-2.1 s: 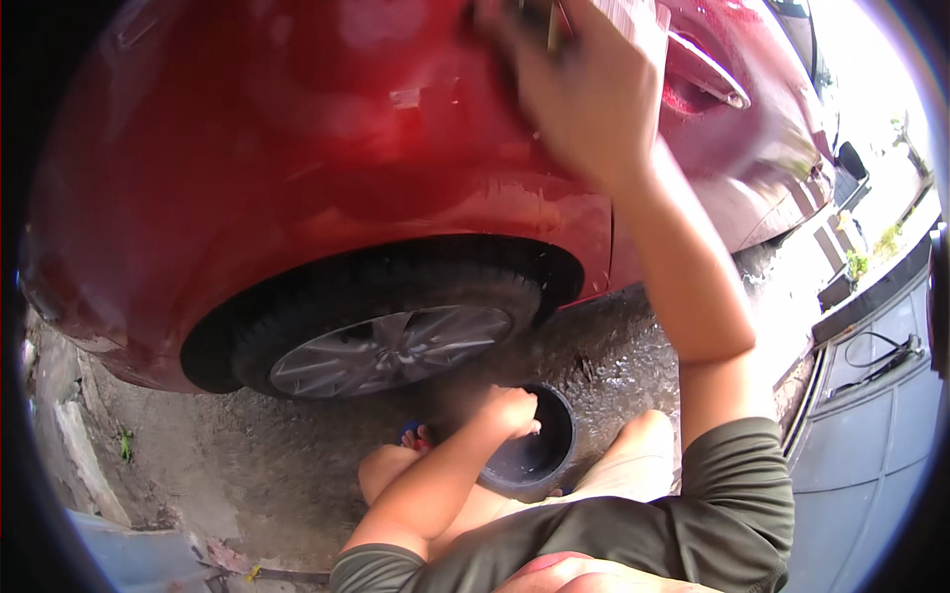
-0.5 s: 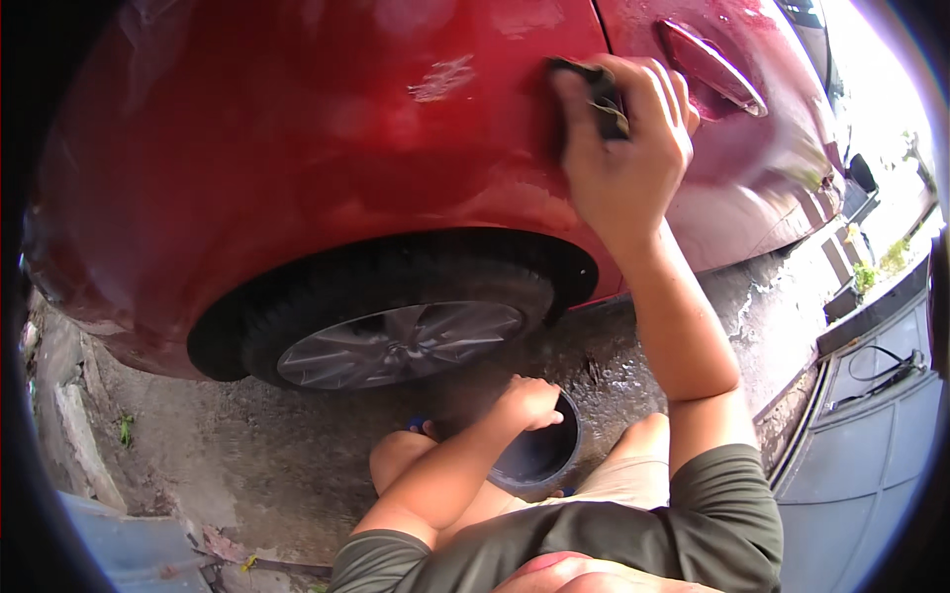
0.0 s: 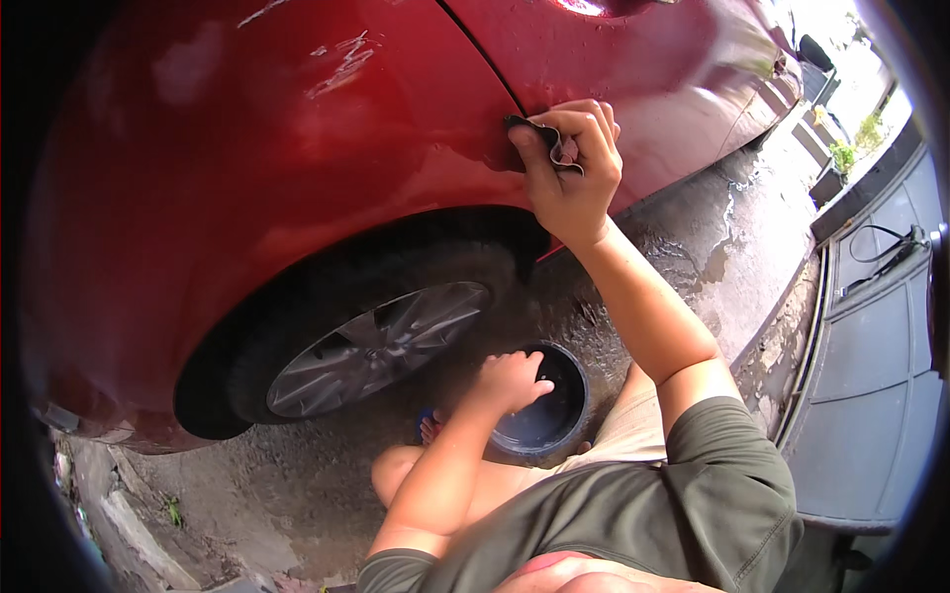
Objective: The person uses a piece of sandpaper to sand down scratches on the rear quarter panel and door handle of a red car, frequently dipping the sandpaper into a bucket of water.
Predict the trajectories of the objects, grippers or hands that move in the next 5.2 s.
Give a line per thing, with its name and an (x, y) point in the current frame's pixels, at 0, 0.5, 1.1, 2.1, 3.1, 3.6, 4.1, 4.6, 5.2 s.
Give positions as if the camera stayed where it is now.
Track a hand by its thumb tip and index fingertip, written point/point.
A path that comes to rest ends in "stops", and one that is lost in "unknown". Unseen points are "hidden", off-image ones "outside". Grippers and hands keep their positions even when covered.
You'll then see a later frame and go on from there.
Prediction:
folded black sandpaper with yellow backing: (546, 142) (411, 143) (455, 57) (540, 153) (464, 82) (513, 138) (564, 188) (545, 166) (522, 138)
left hand: (546, 387)/(531, 365) (545, 375)/(531, 348) (537, 384)/(522, 359) (535, 378)/(518, 347) (533, 384)/(519, 354) (537, 376)/(522, 350) (525, 372)/(507, 343) stops
right hand: (494, 114)/(518, 107) (422, 133)/(425, 122) (440, 77)/(471, 71) (513, 151)/(530, 125) (453, 68)/(480, 62) (457, 112)/(481, 124) (557, 167)/(576, 165) (524, 158)/(540, 139) (498, 126)/(520, 120)

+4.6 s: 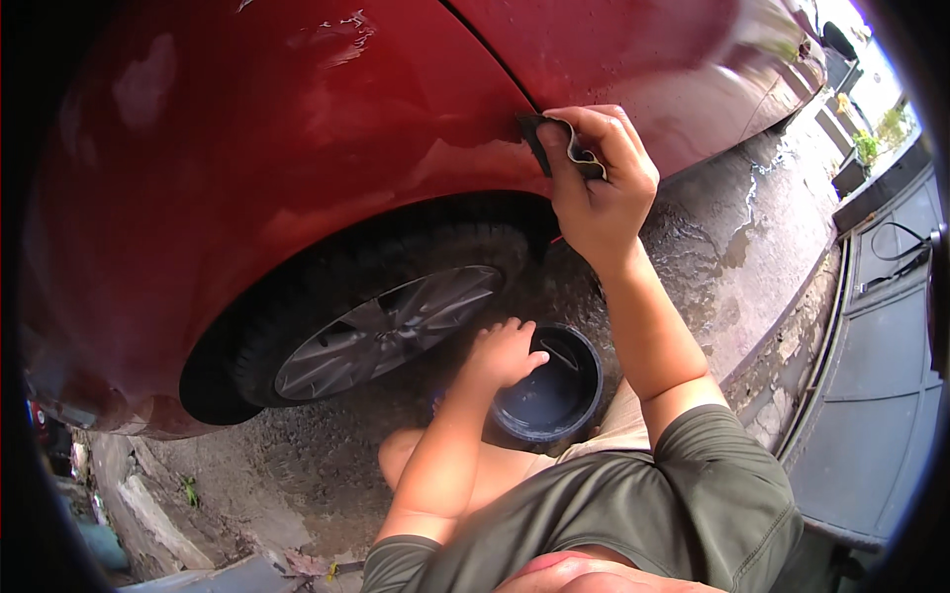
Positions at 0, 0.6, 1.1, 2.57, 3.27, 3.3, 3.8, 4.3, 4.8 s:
folded black sandpaper with yellow backing: (563, 145) (537, 115) (552, 110) (366, 68) outside outside outside outside outside
left hand: (546, 357)/(529, 329) (543, 361)/(527, 327) (550, 353)/(534, 322) (558, 347)/(545, 318) stops
right hand: (540, 136)/(558, 115) (510, 101)/(534, 95) (511, 89)/(530, 86) (378, 54)/(390, 39) (248, 66)/(203, 58) (244, 86)/(199, 79) (217, 38)/(205, 26) (183, 43)/(197, 25) outside

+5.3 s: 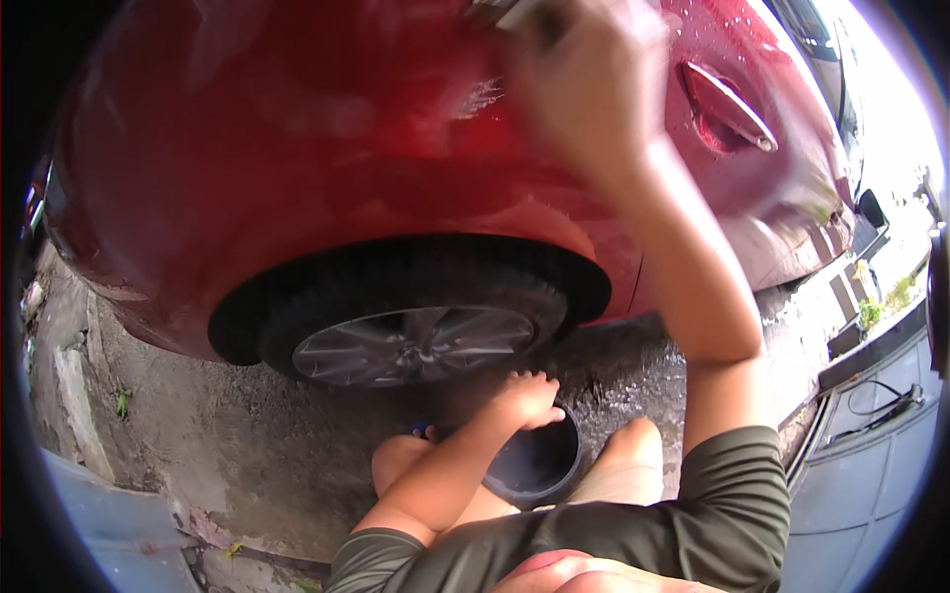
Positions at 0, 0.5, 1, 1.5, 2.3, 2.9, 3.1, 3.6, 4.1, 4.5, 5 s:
folded black sandpaper with yellow backing: (528, 22) (573, 358) (518, 450) (521, 453) (525, 457) (516, 442) (516, 446) (521, 443) (593, 353) (649, 210) (625, 178)
left hand: (561, 418)/(550, 393) (475, 333)/(470, 317) (631, 178)/(617, 65) (524, 89)/outside (504, 469)/(495, 467) (548, 265)/(606, 247) (509, 243)/(573, 159) (582, 272)/(613, 199) (546, 400)/(529, 379) (556, 406)/(541, 384) (570, 400)/(553, 382)
right hand: (485, 50)/(497, 38) (552, 357)/(562, 347) (512, 441)/(512, 432) (514, 445)/(519, 443) (524, 449)/(528, 446) (513, 443)/(513, 439) (509, 445)/(511, 445) (510, 447)/(517, 439) (576, 349)/(586, 345) (623, 186)/(655, 184) (581, 152)/(609, 164)

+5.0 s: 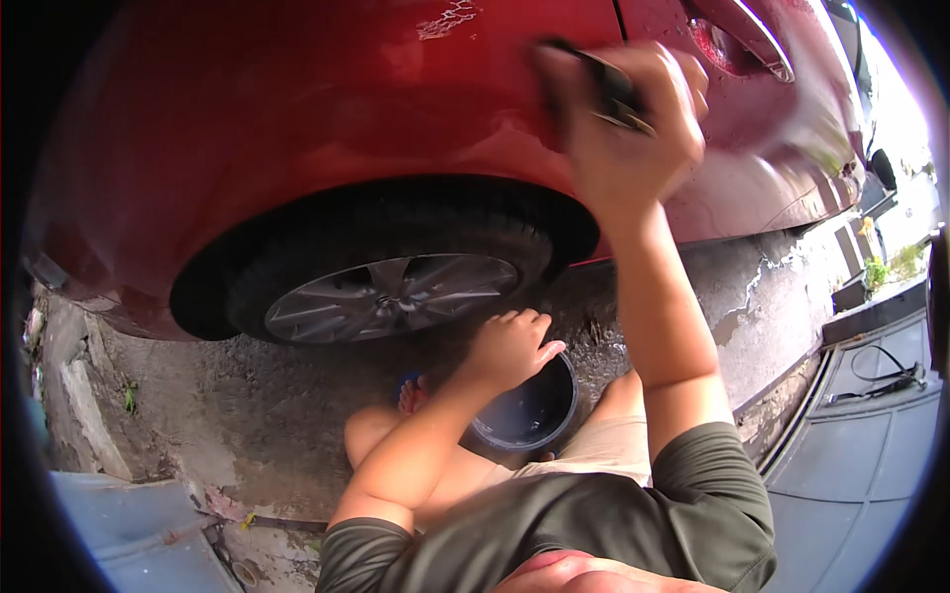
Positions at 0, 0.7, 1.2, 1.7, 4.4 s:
folded black sandpaper with yellow backing: (603, 89) (645, 145) (652, 117) outside hidden
left hand: (561, 347)/(542, 327) (563, 352)/(547, 328) (553, 357)/(541, 331) (562, 354)/(550, 327) (581, 359)/(571, 327)
right hand: (542, 60)/(579, 72) (599, 98)/(625, 120) (601, 56)/(641, 70) outside unknown

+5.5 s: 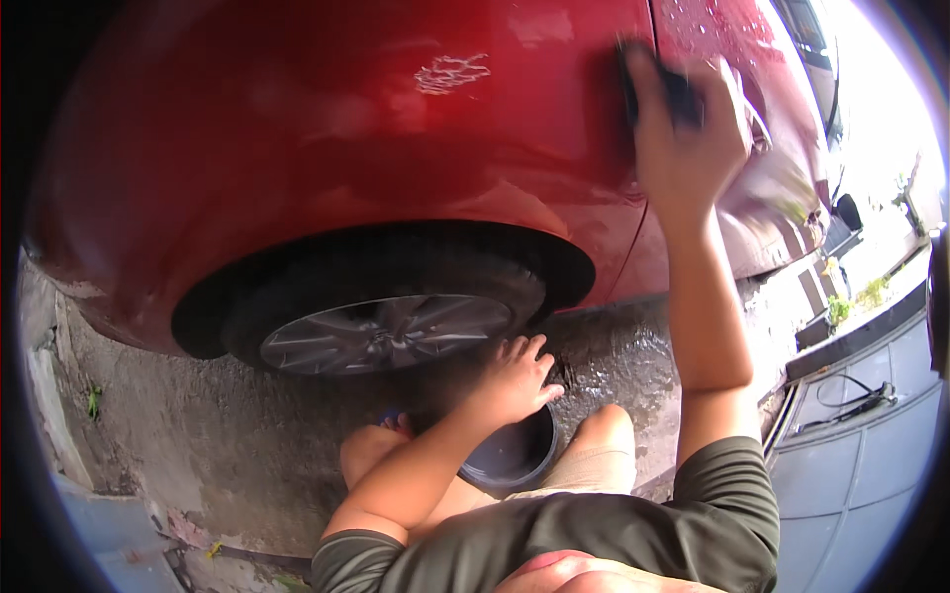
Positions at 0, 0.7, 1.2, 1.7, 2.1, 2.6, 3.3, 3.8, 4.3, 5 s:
folded black sandpaper with yellow backing: (663, 89) (455, 110) (402, 17) outside outside (592, 16) outside (632, 141) (638, 215) (507, 435)
left hand: (557, 393)/(545, 363) (547, 384)/(531, 356) (556, 378)/(542, 350) (555, 376)/(543, 344) (549, 371)/(532, 341) (536, 377)/(522, 347) (546, 376)/(528, 350) (542, 392)/(529, 362) (548, 388)/(539, 365) (566, 59)/outside
right hand: (616, 73)/(647, 86) (479, 117)/(502, 115) (457, 16)/(494, 19) outside outside outside/(586, 0) outside (607, 79)/(636, 94) (616, 178)/(630, 204) (503, 437)/(513, 427)

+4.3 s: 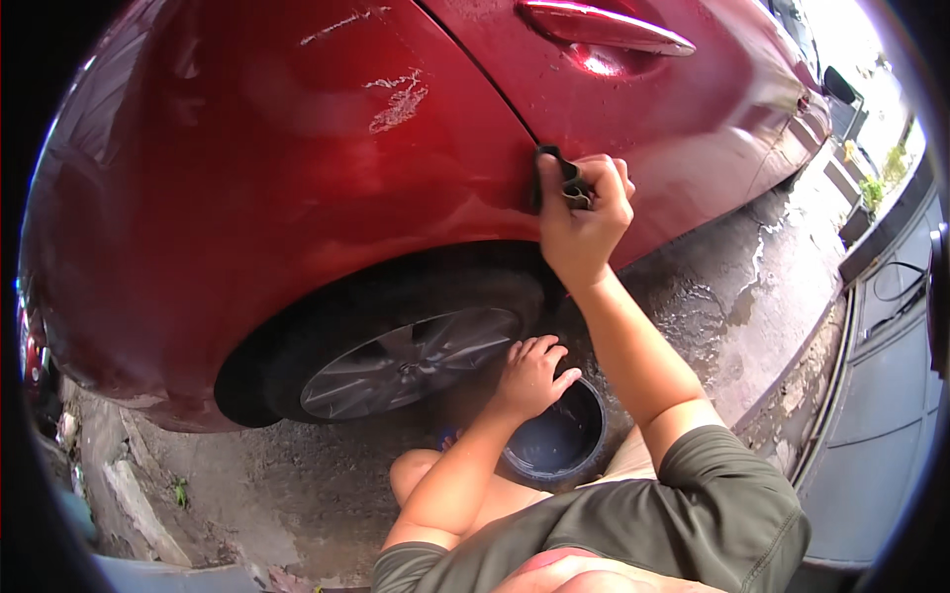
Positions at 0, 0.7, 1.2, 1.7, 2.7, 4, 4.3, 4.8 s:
folded black sandpaper with yellow backing: (563, 179) (564, 423) (552, 419) (542, 416) (564, 424) (557, 424) (555, 417) (554, 412)
left hand: (575, 370)/(563, 349) (392, 81)/(268, 7) (403, 160)/(363, 49) (488, 223)/(460, 141) (536, 266)/(551, 232) (291, 183)/(218, 88) (238, 297)/(144, 272) (480, 190)/(453, 83)
right hand: (525, 153)/(548, 172) (560, 426)/(569, 413) (552, 420)/(554, 414) (540, 420)/(539, 414) (563, 431)/(566, 426) (565, 428)/(556, 422) (547, 414)/(547, 413) (553, 410)/(551, 400)

